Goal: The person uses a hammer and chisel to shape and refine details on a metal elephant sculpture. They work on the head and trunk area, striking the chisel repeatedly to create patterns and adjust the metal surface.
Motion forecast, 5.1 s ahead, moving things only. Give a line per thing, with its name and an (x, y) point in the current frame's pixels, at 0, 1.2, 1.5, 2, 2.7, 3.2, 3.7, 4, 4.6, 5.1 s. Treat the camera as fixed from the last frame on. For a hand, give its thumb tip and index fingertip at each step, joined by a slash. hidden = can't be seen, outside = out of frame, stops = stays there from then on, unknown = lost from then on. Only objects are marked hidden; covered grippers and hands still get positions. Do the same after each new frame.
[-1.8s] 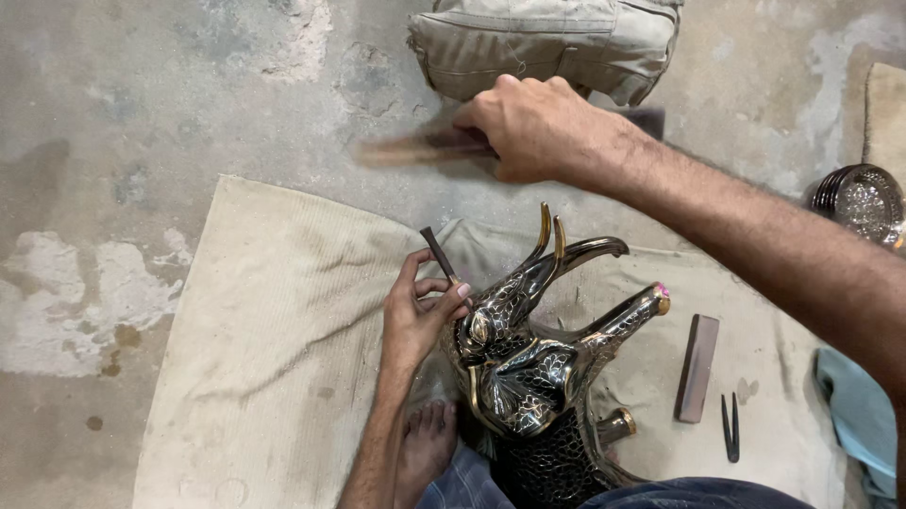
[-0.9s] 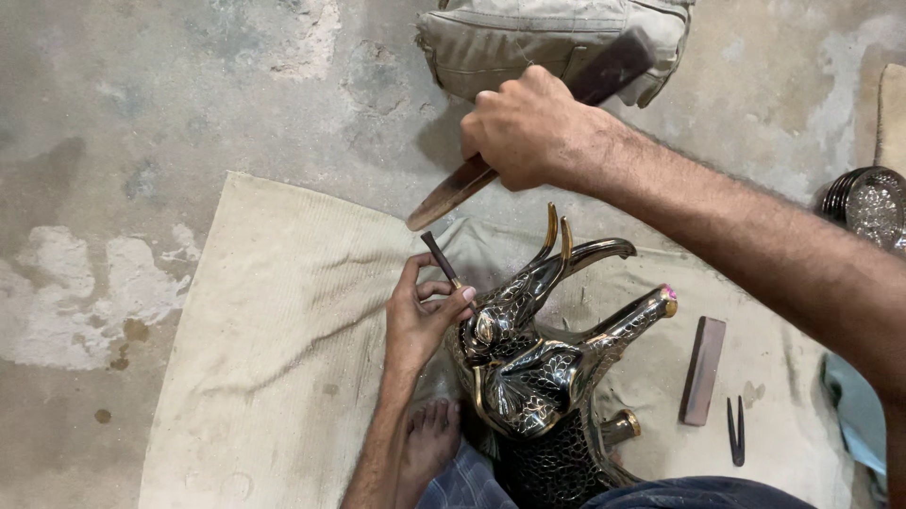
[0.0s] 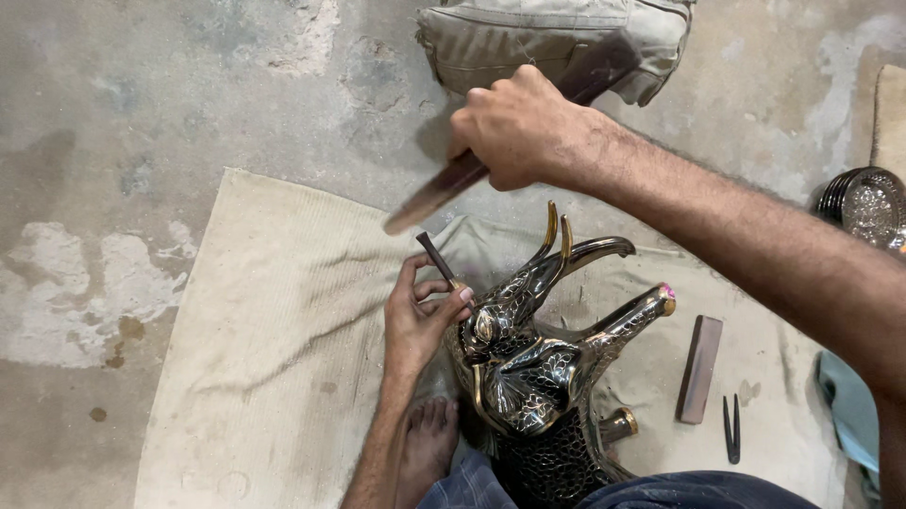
wooden mallet stick: (515, 133) (510, 141) (511, 135) (503, 136) (473, 140) (456, 141) (439, 141) (437, 151) (472, 140) (499, 205)
metal chisel: (439, 263) (438, 269) (437, 268) (436, 269) (432, 274) (430, 276) (429, 281) (430, 281) (427, 281) (442, 308)
left hand: (464, 290)/(439, 260) (465, 294)/(439, 268) (464, 295)/(437, 267) (461, 294)/(434, 267) (461, 298)/(432, 273) (461, 299)/(432, 277) (461, 301)/(431, 277) (461, 301)/(431, 278) (461, 302)/(428, 280) (466, 329)/(439, 297)
right hand: (501, 147)/(482, 158) (500, 158)/(496, 172) (499, 154)/(497, 153) (493, 157)/(484, 167) (453, 141)/(427, 143) (448, 138)/(426, 138) (423, 140)/(404, 143) (420, 148)/(406, 142) (419, 170)/(446, 169) (515, 192)/(491, 172)

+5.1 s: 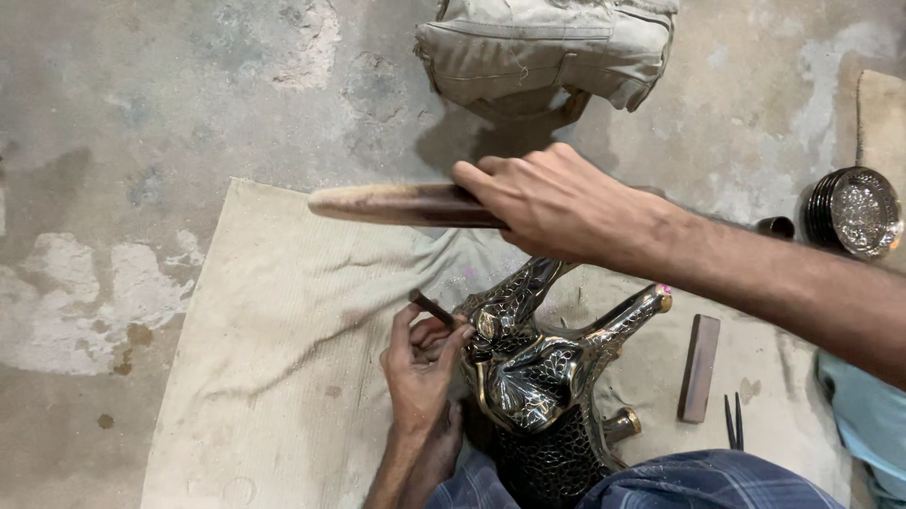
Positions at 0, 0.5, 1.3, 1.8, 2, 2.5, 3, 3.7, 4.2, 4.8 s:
wooden mallet stick: (488, 208) (575, 275) (562, 277) (617, 273) (586, 262) (608, 265) (589, 267) (551, 216) (577, 211) (577, 192)
metal chisel: (437, 311) (453, 328) (451, 326) (451, 320) (437, 313) (446, 324) (449, 315) (441, 296) (441, 297) (443, 274)
left hand: (462, 330)/(434, 300) (468, 335)/(456, 322) (465, 330)/(452, 312) (466, 332)/(442, 303) (451, 326)/(428, 298) (458, 323)/(441, 305) (457, 325)/(434, 296) (460, 314)/(436, 279) (459, 314)/(436, 277) (460, 303)/(442, 258)
right hand: (504, 195)/(481, 177) (597, 268)/(542, 246) (567, 296)/(518, 243) (599, 283)/(522, 258) (597, 276)/(533, 230) (591, 279)/(513, 256) (595, 273)/(512, 239) (551, 244)/(497, 189) (553, 220)/(484, 198) (560, 212)/(521, 161)

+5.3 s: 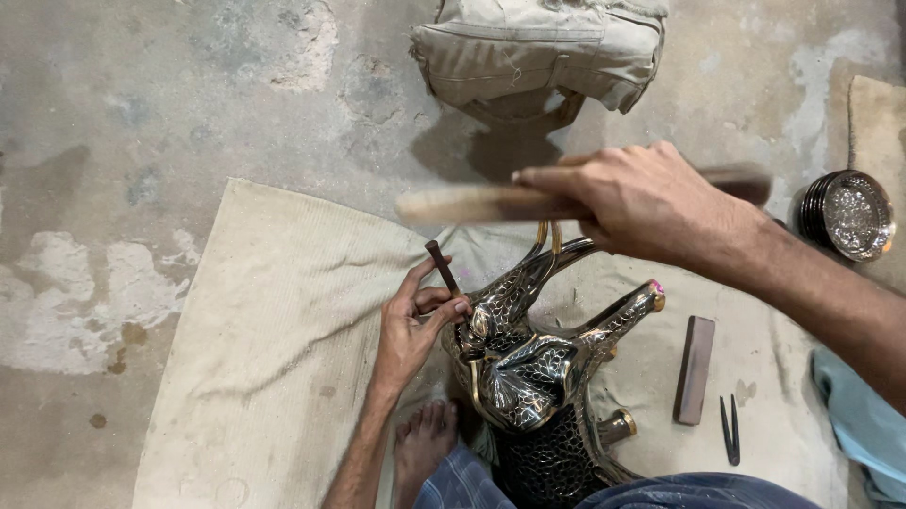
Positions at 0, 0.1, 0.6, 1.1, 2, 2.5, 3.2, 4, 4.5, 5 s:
wooden mallet stick: (583, 197) (592, 189) (596, 197) (624, 201) (628, 202) (613, 192) (623, 227) (672, 278) (658, 259) (658, 270)
metal chisel: (446, 271) (446, 272) (453, 263) (457, 263) (457, 254) (459, 256) (489, 292) (477, 291) (478, 277) (445, 270)
left hand: (461, 302)/(446, 257) (462, 303)/(447, 257) (465, 298)/(449, 251) (466, 294)/(452, 249) (467, 285)/(454, 241) (469, 287)/(455, 240) (489, 320)/(491, 274) (473, 301)/(474, 262) (482, 303)/(472, 260) (447, 281)/(440, 247)
right hand: (584, 198)/(522, 177) (588, 183)/(523, 167) (592, 216)/(552, 162) (604, 215)/(561, 188) (629, 227)/(591, 161) (614, 233)/(583, 157) (628, 255)/(602, 191) (655, 291)/(621, 247) (645, 284)/(606, 224) (651, 297)/(627, 235)

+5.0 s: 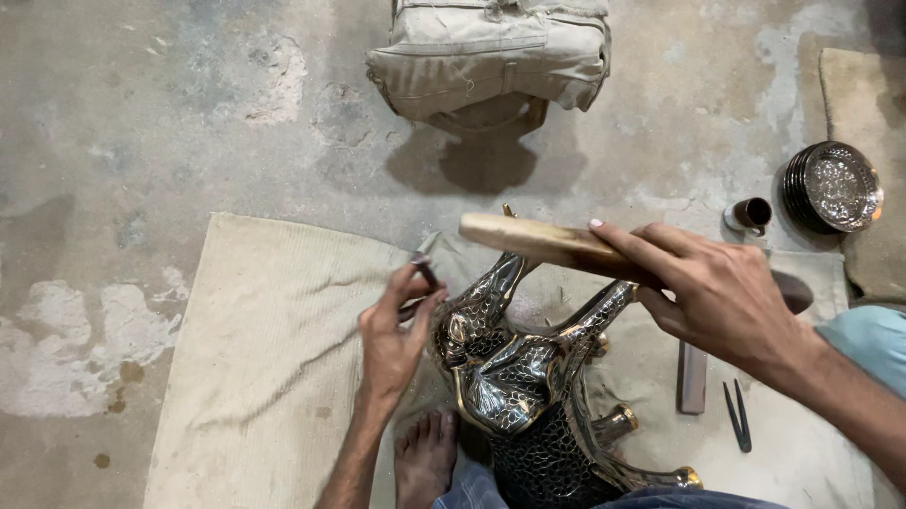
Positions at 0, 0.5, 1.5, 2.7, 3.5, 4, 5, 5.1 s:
wooden mallet stick: (637, 260) (659, 296) (689, 286) (688, 279) (688, 273) (699, 268) (712, 209) (727, 192)
metal chisel: (429, 279) (381, 281) (517, 176) (626, 231) (629, 218) (628, 216) (613, 193) (613, 193)
left hand: (433, 289)/(421, 256) (401, 300)/(376, 262) (527, 211)/(513, 157) (595, 242)/(625, 224) (608, 235)/(634, 208) (608, 234)/(631, 205) (597, 219)/(609, 184) (599, 220)/(609, 186)
right hand: (634, 288)/(601, 227) (678, 326)/(660, 264) (661, 325)/(674, 293) (647, 300)/(658, 311) (667, 297)/(680, 274) (675, 291)/(693, 270) (718, 244)/(721, 201) (706, 242)/(717, 216)

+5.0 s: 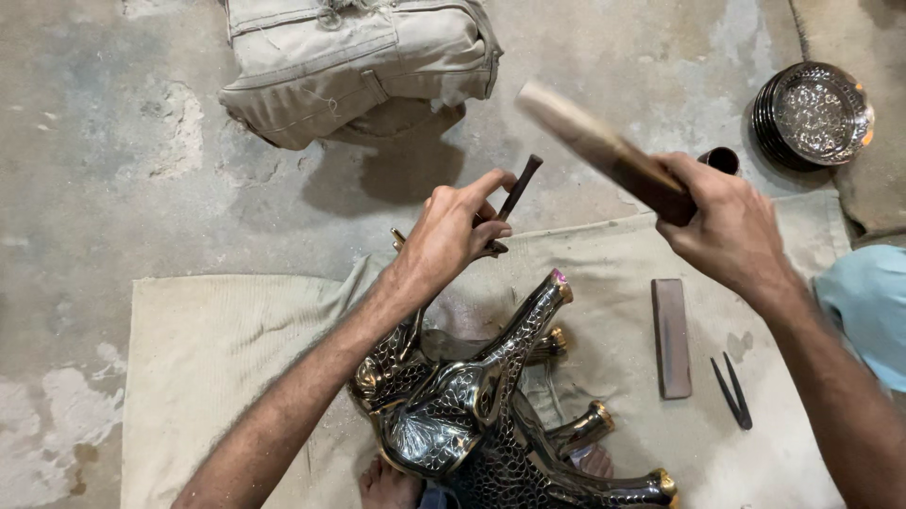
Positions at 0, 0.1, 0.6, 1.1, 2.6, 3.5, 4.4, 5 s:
wooden mallet stick: (651, 181) (659, 160) (667, 176) (670, 175) (653, 175) (648, 164) (648, 173) (649, 172)
metal chisel: (517, 192) (516, 193) (529, 203) (515, 198) (502, 199) (493, 199) (481, 201) (479, 201)
left hand: (505, 226)/(511, 183) (507, 227)/(511, 186) (504, 232)/(526, 189) (501, 227)/(512, 189) (490, 230)/(494, 187) (486, 231)/(487, 186) (481, 232)/(475, 192) (472, 238)/(467, 193)
right hand: (666, 220)/(658, 170) (644, 223)/(654, 190) (653, 232)/(667, 163) (657, 225)/(670, 146) (672, 225)/(643, 149) (651, 213)/(645, 123) (668, 201)/(622, 137) (673, 203)/(634, 132)

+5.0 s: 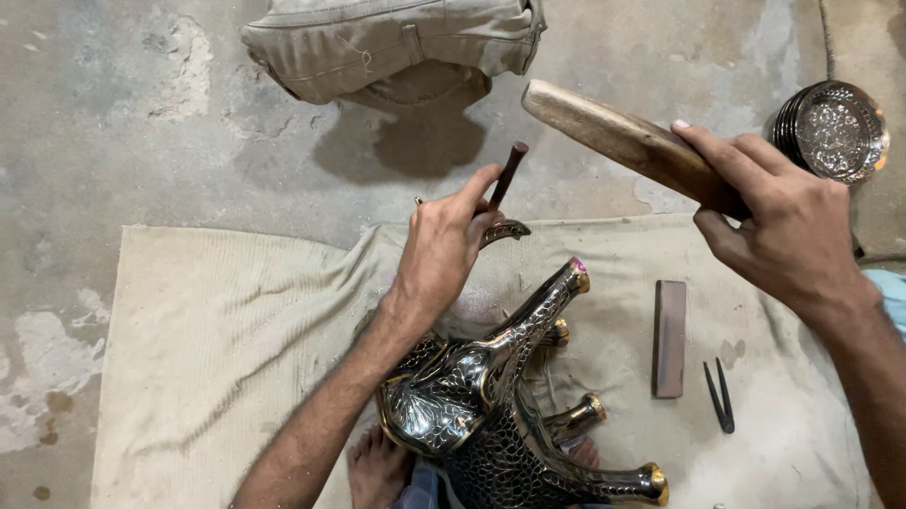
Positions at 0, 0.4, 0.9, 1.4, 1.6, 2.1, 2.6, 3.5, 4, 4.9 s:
wooden mallet stick: (688, 170) (700, 149) (676, 176) (684, 181) (676, 186) (686, 174) (673, 184) (658, 171) (670, 182) (683, 159)
metal chisel: (505, 178) (513, 186) (501, 185) (490, 196) (494, 197) (501, 186) (501, 190) (483, 189) stops
left hand: (492, 215)/(495, 168) (496, 221)/(506, 170) (490, 216)/(494, 175) (490, 224)/(485, 182) (492, 222)/(489, 183) (488, 224)/(491, 175) (484, 226)/(491, 180) (479, 222)/(474, 182) (482, 227)/(473, 185) (464, 221)/(474, 180)
right hand: (705, 205)/(681, 126) (699, 202)/(705, 113) (695, 212)/(660, 141) (699, 205)/(657, 145) (687, 216)/(662, 147) (707, 211)/(682, 135) (696, 217)/(661, 153) (672, 212)/(646, 138) (684, 202)/(644, 145) (693, 206)/(680, 120)

